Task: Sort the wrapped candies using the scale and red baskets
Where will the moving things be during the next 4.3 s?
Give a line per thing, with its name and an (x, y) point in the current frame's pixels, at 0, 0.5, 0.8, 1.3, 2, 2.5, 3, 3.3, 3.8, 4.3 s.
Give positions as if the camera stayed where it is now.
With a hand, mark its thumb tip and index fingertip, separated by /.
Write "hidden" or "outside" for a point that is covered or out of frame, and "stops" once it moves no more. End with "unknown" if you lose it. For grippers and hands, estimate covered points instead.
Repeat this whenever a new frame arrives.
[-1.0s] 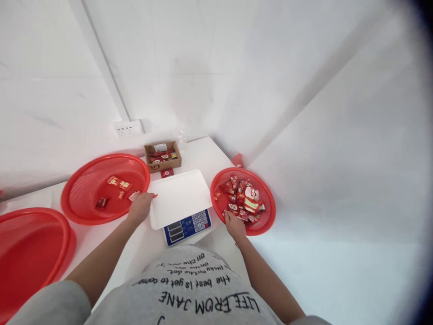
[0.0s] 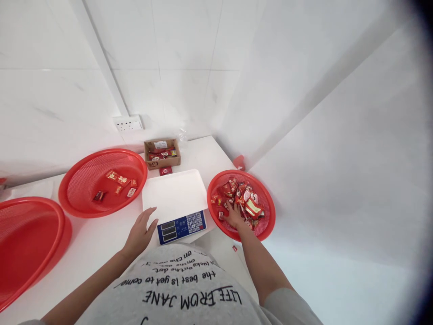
left hand: (156, 220)/(155, 209) (165, 221)/(166, 211) (172, 220)/(173, 210) (182, 218)/(182, 209) (182, 216)/(182, 208) (182, 216)/(183, 209) (183, 218)/(185, 211) (183, 220)/(185, 212) (185, 221)/(187, 214) (188, 221)/(190, 215)
right hand: (221, 215)/(228, 200) (223, 220)/(218, 206) (227, 212)/(220, 203) (227, 202)/(223, 202) (216, 204)/(215, 194) (226, 214)/(218, 207) (218, 200)/(222, 186) (222, 202)/(221, 189) (229, 199)/(226, 193) (237, 202)/(235, 197)

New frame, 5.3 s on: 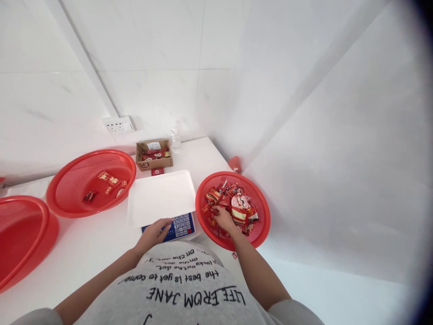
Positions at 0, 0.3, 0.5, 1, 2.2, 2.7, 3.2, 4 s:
small red and yellow candies: hidden (221, 212) (223, 210) (217, 206) (148, 201) (148, 201) (148, 201) hidden
dark red candy with white picture: hidden hidden hidden hidden (175, 206) (151, 203) (157, 200) (160, 201)
left hand: (169, 226)/(173, 222) (168, 227)/(172, 224) (163, 226)/(168, 223) (152, 231)/(158, 228) (137, 235)/(145, 232) (140, 226)/(147, 222) (160, 205)/(165, 199) (162, 201)/(158, 189)
right hand: (215, 216)/(211, 208) (222, 206)/(225, 199) (225, 203)/(231, 198) (216, 198)/(223, 197) (171, 199)/(177, 194) (173, 197)/(178, 187) (210, 219)/(211, 213) (208, 218)/(206, 214)

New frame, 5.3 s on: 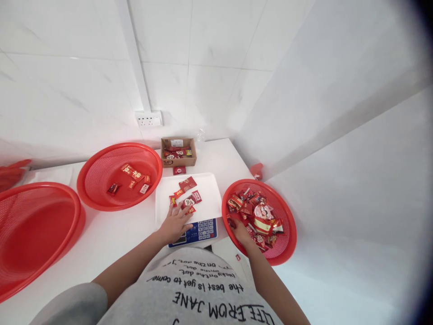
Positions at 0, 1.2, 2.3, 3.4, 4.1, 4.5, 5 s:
flat red candy packet: (187, 183) (187, 183) (198, 189) stops
small red candy with white label: (196, 197) (196, 197) (200, 205) stops
dark red rectangular candy: hidden hidden (241, 219) (210, 218) (196, 236) (188, 235) (183, 243)
left hand: (192, 225)/(194, 214) (186, 211)/(186, 201) (197, 200)/(197, 197) (207, 225)/(208, 221) (197, 244)/(194, 252) (189, 243)/(192, 246) (184, 243)/(187, 247)

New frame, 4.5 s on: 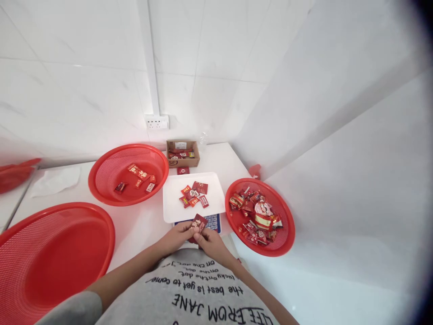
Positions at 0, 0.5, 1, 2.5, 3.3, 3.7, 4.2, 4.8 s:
red mesh basket: (51, 269) (51, 269) (51, 269) (71, 257) (118, 189) stops
small red and yellow candies: (185, 196) (185, 196) (185, 196) (185, 196) (187, 190) (195, 197) (181, 185) (142, 204)
dark red rectangular candy: (198, 223) (194, 230) (192, 227) (238, 220) (233, 221) stops
left hand: (200, 228)/(202, 234) (196, 228)/(197, 234) (196, 229)/(194, 231) (142, 220)/(134, 204) (192, 207)/(190, 191) (198, 200)/(197, 192) (183, 186)/(180, 185) (192, 197)/(189, 182)
right hand: (194, 233)/(197, 243) (191, 238)/(199, 250) (190, 236)/(194, 245) (239, 219)/(239, 217) (236, 223)/(235, 219) stops

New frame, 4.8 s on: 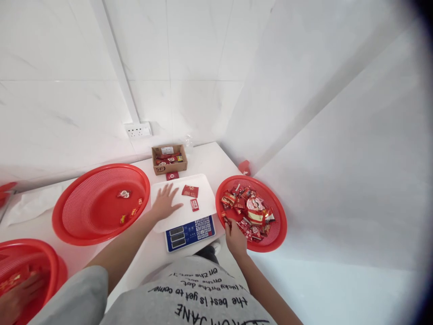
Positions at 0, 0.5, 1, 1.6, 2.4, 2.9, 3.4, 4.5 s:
flat red candy packet: (191, 190) (193, 195) (165, 192) (136, 210) (131, 209) stops
dark red rectangular candy: (227, 221) (227, 222) (228, 223) (206, 210) (179, 197) stops
left hand: (181, 203)/(177, 188) (196, 199)/(196, 192) (163, 193)/(166, 192) (138, 217)/(137, 213) (145, 213)/(145, 206) (174, 218)/(173, 213) (199, 215)/(197, 212) (237, 213)/(230, 204)
right hand: (228, 224)/(227, 220) (227, 224)/(227, 221) (228, 225)/(227, 221) (207, 210)/(204, 209) (229, 225)/(229, 220) (228, 202)/(228, 194) (224, 208)/(223, 201) (242, 201)/(236, 198)

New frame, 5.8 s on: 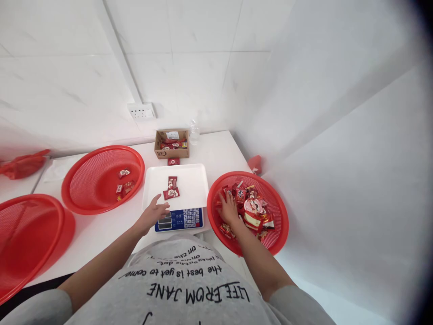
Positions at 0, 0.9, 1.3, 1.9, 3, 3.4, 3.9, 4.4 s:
handful of red candy packets: hidden hidden hidden (224, 201) (185, 191) (181, 191) stops
left hand: (168, 201)/(161, 194) (157, 209)/(156, 203) (157, 208)/(158, 204) (161, 206)/(164, 204) stops
right hand: (219, 209)/(220, 195) (219, 196)/(223, 189) (217, 212)/(216, 202) (220, 210)/(217, 205) (189, 190)/(193, 179) (190, 191)/(196, 175) (181, 207)/(178, 196) (186, 189)/(184, 182)

